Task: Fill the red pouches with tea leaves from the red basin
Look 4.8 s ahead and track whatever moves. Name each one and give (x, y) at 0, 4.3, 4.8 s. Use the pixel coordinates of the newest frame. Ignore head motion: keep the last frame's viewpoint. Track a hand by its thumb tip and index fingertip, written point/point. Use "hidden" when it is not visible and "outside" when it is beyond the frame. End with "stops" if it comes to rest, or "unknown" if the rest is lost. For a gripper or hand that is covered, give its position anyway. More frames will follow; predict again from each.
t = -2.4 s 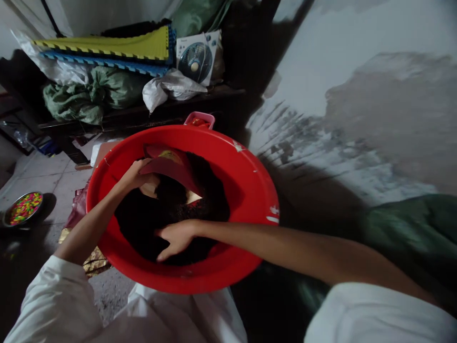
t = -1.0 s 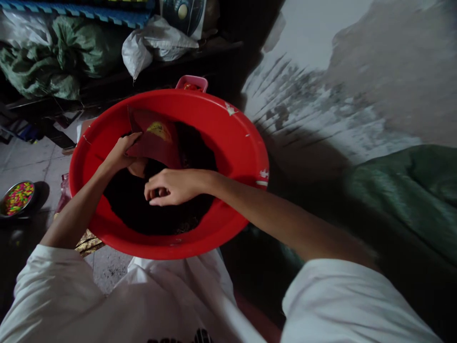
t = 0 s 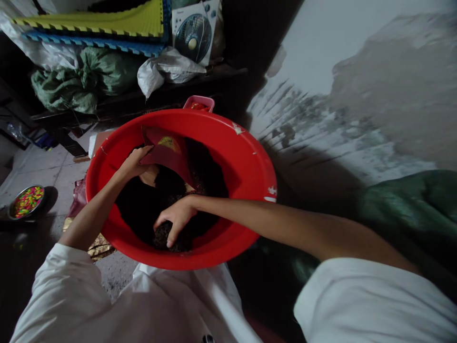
right hand: (170, 249)/(159, 239) (166, 172)/(157, 161) (192, 164)/(167, 139)

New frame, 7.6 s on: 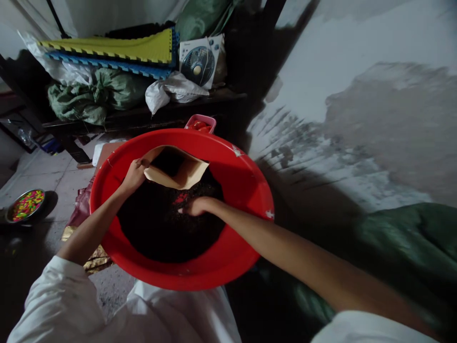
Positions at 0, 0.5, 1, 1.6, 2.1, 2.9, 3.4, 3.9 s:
left hand: (150, 162)/(148, 169) (149, 162)/(146, 169) (150, 156)/(149, 165) (150, 161)/(146, 168) (152, 161)/(156, 163) (149, 163)/(147, 168) (152, 164)/(156, 168) (152, 163)/(161, 162)

